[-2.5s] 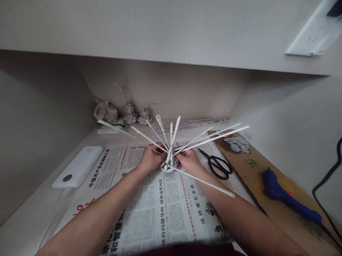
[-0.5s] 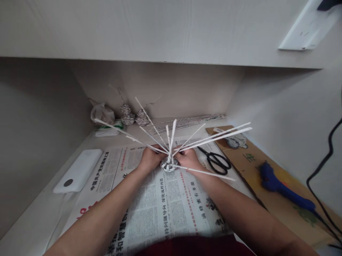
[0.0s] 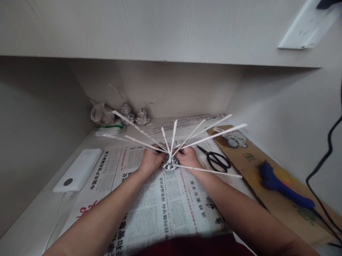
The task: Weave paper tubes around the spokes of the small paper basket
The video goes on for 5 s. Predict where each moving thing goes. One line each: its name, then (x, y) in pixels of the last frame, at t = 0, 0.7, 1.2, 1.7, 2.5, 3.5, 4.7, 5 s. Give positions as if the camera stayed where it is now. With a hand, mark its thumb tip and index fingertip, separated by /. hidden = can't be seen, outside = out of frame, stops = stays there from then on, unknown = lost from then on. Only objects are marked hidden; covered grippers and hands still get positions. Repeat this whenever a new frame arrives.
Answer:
small woven paper basket with long spokes: (170, 162) (170, 162) (171, 163) (167, 158) (167, 160) (171, 157) (167, 155) (167, 153)

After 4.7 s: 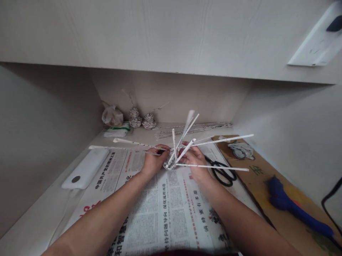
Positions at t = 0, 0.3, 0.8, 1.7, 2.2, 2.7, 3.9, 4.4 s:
small woven paper basket with long spokes: (171, 161) (172, 159) (172, 160) (176, 161) (174, 166) stops
left hand: (170, 151)/(170, 151) (170, 150)/(170, 149) (169, 150)/(169, 154) (171, 157)/(173, 152) (175, 156)/(173, 160) (177, 157)/(173, 158) (174, 159)/(174, 156) (179, 157)/(177, 149)
right hand: (183, 148)/(183, 145) (182, 148)/(183, 152) (180, 151)/(180, 152) (180, 153)/(179, 153) (178, 156)/(175, 156) (176, 155)/(176, 156) (176, 154)/(178, 154) (175, 156)/(179, 158)

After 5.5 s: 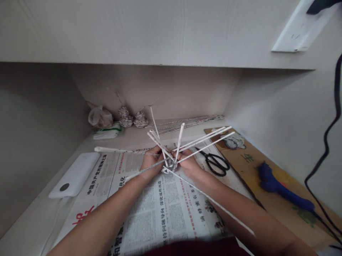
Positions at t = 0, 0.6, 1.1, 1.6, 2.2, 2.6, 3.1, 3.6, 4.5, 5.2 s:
small woven paper basket with long spokes: (169, 164) (168, 162) (168, 162) (169, 163) (170, 161) (169, 159) (168, 157) (169, 159) (168, 161) (168, 162)
right hand: (169, 151)/(172, 154) (169, 151)/(171, 154) (166, 160)/(165, 155) (172, 148)/(174, 151) (176, 144)/(179, 144) (172, 148)/(174, 148) (174, 149)/(171, 147) (173, 149)/(172, 149) (171, 151)/(171, 150) (168, 151)/(172, 151)

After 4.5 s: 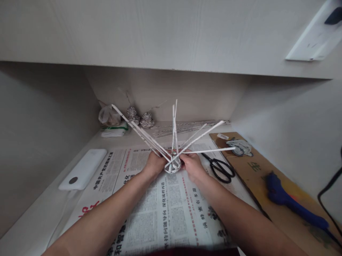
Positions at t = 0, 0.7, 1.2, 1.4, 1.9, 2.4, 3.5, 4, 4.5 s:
small woven paper basket with long spokes: (173, 163) (172, 164) (171, 165) (171, 163) (176, 155) (176, 162) (172, 165) stops
left hand: (177, 156)/(176, 155) (175, 154)/(173, 154) (175, 153)/(170, 152) (174, 153)/(170, 152) (169, 155)/(174, 148) (170, 156)/(172, 148) (175, 154)/(171, 155) (175, 154)/(172, 153) (174, 154)/(172, 157)

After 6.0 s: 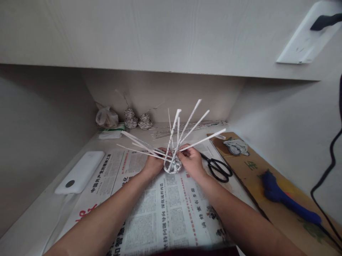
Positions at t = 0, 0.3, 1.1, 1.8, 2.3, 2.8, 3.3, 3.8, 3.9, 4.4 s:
small woven paper basket with long spokes: (173, 164) (174, 162) (173, 162) (173, 163) (177, 158) (174, 165) stops
right hand: (175, 151)/(179, 152) (179, 147)/(182, 151) (175, 152)/(177, 153) (174, 152)/(177, 153) (178, 150)/(180, 151) (173, 155)/(175, 155) stops

